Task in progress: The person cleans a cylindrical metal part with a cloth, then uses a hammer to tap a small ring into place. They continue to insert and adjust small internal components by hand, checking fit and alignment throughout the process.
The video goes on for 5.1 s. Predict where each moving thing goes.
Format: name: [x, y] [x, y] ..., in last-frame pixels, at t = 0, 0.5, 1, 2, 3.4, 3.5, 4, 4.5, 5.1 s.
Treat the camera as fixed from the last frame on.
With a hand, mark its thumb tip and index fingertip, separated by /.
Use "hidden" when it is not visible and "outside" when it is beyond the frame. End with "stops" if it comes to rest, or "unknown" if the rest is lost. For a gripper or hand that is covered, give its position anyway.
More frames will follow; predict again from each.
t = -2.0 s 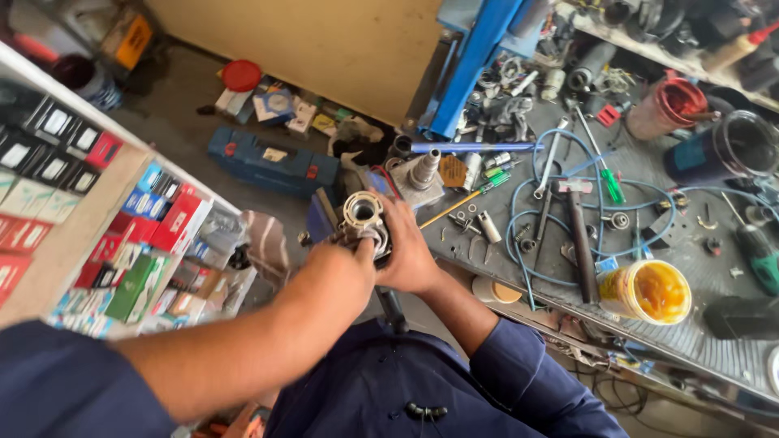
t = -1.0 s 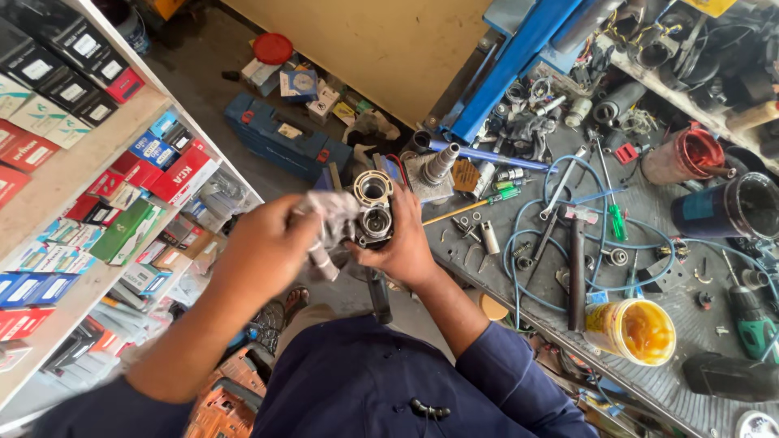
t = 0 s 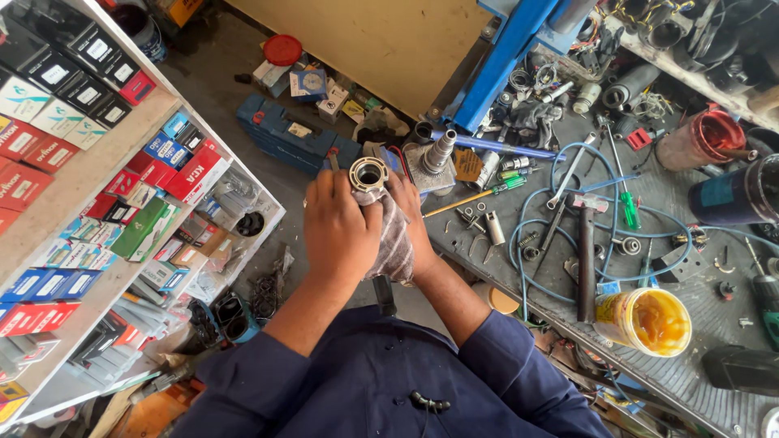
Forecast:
brown checked cloth: [389, 237] [310, 222] [345, 256] [391, 252] [246, 225] [294, 236] [331, 230] [336, 251] [316, 231]
left hand: [371, 197]/[353, 183] [275, 193]/[282, 182] [326, 193]/[329, 182] [378, 225]/[368, 227] [287, 221]/[291, 203] [322, 230]/[315, 198] [363, 237]/[348, 186] [363, 238]/[346, 184] [348, 243]/[347, 186]
right hand: [354, 221]/[359, 177] [353, 236]/[376, 166] [351, 235]/[376, 170] [362, 220]/[368, 174] [350, 253]/[378, 180] [353, 256]/[379, 187] [380, 252]/[383, 204] [366, 246]/[380, 200] [369, 252]/[385, 211]

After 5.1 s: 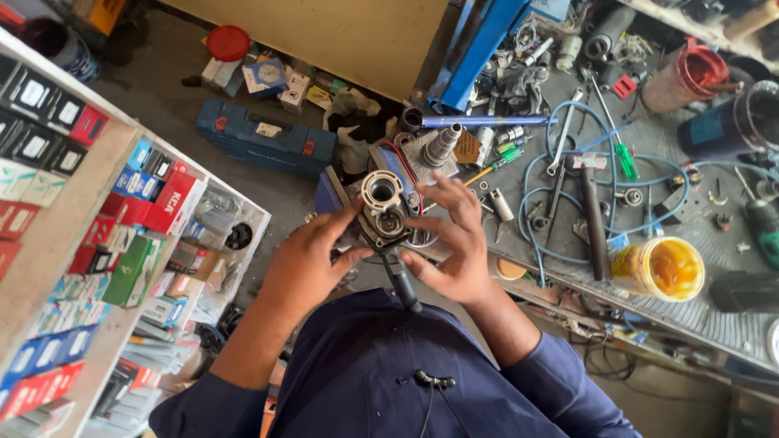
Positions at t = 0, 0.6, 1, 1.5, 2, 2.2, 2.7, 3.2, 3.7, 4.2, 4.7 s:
brown checked cloth: [335, 249] [275, 210] [311, 226] [318, 283] [382, 319] [399, 297] [297, 341] [353, 270] [375, 378] [422, 384] [432, 339]
left hand: [369, 255]/[357, 197] [348, 255]/[357, 202] [330, 248]/[331, 195] [300, 236]/[344, 280] [328, 375]/[383, 335] [322, 384]/[374, 333] [305, 359]/[307, 338] [337, 305]/[359, 262] [383, 356]/[379, 379] [363, 402]/[393, 398] [354, 411]/[389, 394]
right hand: [397, 262]/[406, 217] [340, 255]/[388, 221] [334, 270]/[372, 255] [299, 286]/[318, 276] [457, 304]/[395, 284] [452, 360]/[383, 284] outside/[334, 320] [358, 324]/[391, 299] [373, 400]/[419, 387] [449, 361]/[439, 353] [495, 359]/[428, 321]

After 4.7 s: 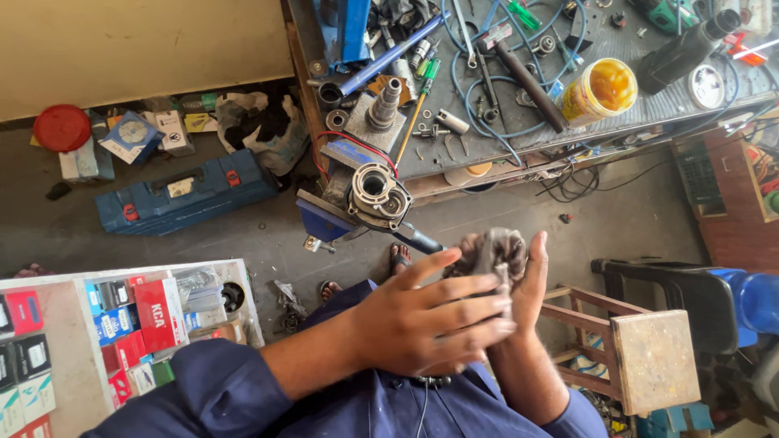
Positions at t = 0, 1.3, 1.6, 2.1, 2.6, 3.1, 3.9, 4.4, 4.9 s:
brown checked cloth: [493, 262] [424, 341] [333, 272] [366, 236] [362, 233] [349, 261] [487, 227] [483, 50] [435, 64]
left hand: [480, 355]/[501, 324] [403, 295]/[419, 312] [361, 257]/[345, 233] [410, 224]/[326, 162] [408, 230]/[316, 167] [395, 238]/[322, 204] [498, 201]/[483, 172] [494, 217]/[478, 185] [437, 252]/[436, 242]
right hand: [544, 241]/[476, 250] [421, 284]/[511, 223] [447, 225]/[469, 191] [395, 196]/[383, 154] [394, 196]/[352, 165] [411, 226]/[403, 145] [490, 245]/[505, 209] [496, 75]/[512, 25] [536, 65]/[515, 51]

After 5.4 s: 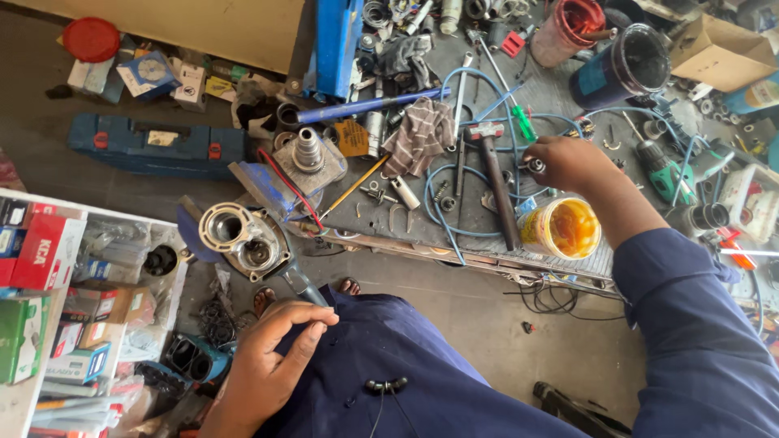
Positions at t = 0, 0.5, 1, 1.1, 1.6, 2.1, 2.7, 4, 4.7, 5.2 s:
small metal gear and bearing assembly: [534, 165] [403, 224] [255, 262] [256, 259] [256, 253] stops
left hand: [320, 327]/[327, 316] [283, 313]/[272, 288] [250, 278]/[231, 263] [250, 276]/[231, 261] [243, 272]/[230, 257] [237, 270]/[235, 255] [239, 270]/[237, 253] [234, 272]/[243, 249] [234, 280]/[246, 247] [237, 282]/[246, 247]
right hand: [533, 178]/[522, 156] [413, 234]/[404, 200] [266, 272]/[275, 248] [266, 269]/[282, 246] [268, 272]/[284, 248] [270, 266]/[278, 237] [257, 269]/[267, 235] stops

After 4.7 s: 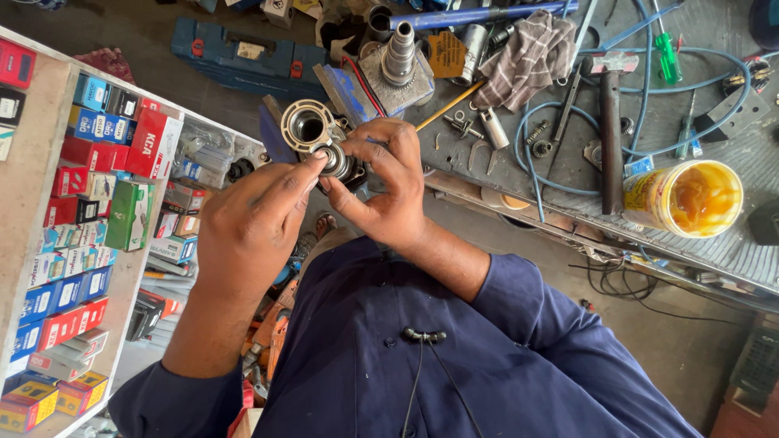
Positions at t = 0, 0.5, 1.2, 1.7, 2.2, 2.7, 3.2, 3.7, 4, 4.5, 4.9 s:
small metal gear and bearing assembly: [330, 159] [332, 158] [336, 168] [363, 165] [381, 178] [379, 180] [386, 181] [376, 182] [374, 181] [359, 174] [386, 174]
left hand: [304, 185]/[319, 151] [307, 188]/[320, 151] [301, 188]/[322, 151] [338, 203]/[347, 199] [341, 192]/[361, 215] [327, 182]/[337, 212] [340, 191]/[341, 227] [353, 199]/[352, 235] [359, 211]/[359, 248] [298, 180]/[304, 207] [293, 186]/[300, 212]
right hand: [327, 180]/[344, 150] [327, 178]/[345, 146] [349, 186]/[350, 158] [366, 177]/[378, 152] [389, 174]/[400, 159] [384, 171]/[397, 160] [395, 169]/[407, 154] [377, 170]/[417, 134] [376, 172]/[409, 138] [348, 191]/[372, 160] [377, 190]/[403, 157]

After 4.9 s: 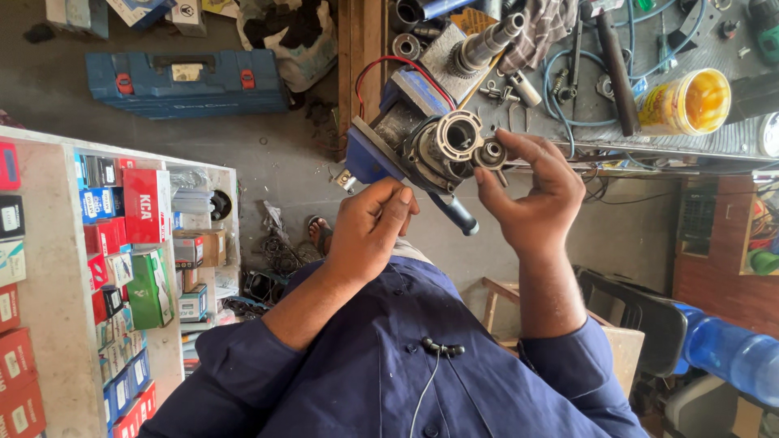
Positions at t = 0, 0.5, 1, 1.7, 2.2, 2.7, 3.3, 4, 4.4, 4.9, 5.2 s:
small metal gear and bearing assembly: [491, 155] [503, 199] [507, 205] [508, 175] [514, 168] [522, 165] [515, 171] [513, 166] [513, 162] [511, 152] [510, 151]
left hand: [408, 192]/[412, 215] [443, 215]/[451, 176] [461, 217]/[451, 169] [513, 220]/[452, 157] [443, 216]/[450, 166] [419, 208]/[429, 163] [452, 216]/[455, 204] [430, 169]/[399, 159] [429, 159]/[404, 122] [429, 157]/[407, 110] [426, 175]/[403, 116]
right hand: [482, 171]/[506, 134] [511, 216]/[515, 179] [509, 226]/[521, 190] [516, 193]/[517, 158] [525, 183]/[516, 150] [533, 181]/[523, 148] [529, 185]/[516, 154] [526, 181]/[514, 151] [526, 176]/[514, 146] [524, 165]/[511, 137] [523, 164]/[510, 136]

